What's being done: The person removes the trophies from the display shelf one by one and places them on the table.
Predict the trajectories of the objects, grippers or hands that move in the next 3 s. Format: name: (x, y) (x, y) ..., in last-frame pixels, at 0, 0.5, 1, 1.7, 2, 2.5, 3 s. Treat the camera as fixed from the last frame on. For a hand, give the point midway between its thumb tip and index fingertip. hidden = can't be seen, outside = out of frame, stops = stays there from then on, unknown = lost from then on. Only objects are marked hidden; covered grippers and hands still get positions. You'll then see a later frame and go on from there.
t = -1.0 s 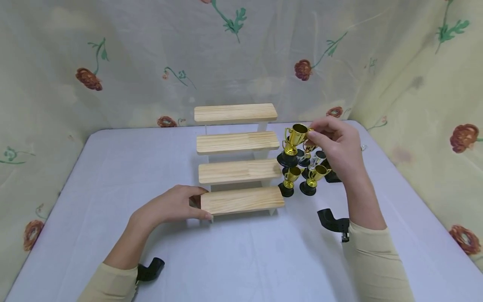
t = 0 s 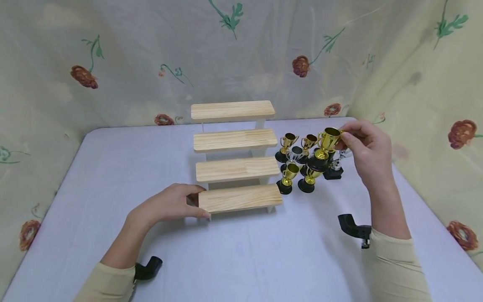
small gold trophy cup with black base: (324, 149) (336, 153) (348, 156) (341, 167) (337, 172) (332, 178) (331, 177)
right hand: (342, 134) (354, 137) (366, 141) (357, 154) (354, 161) (348, 166) (348, 165)

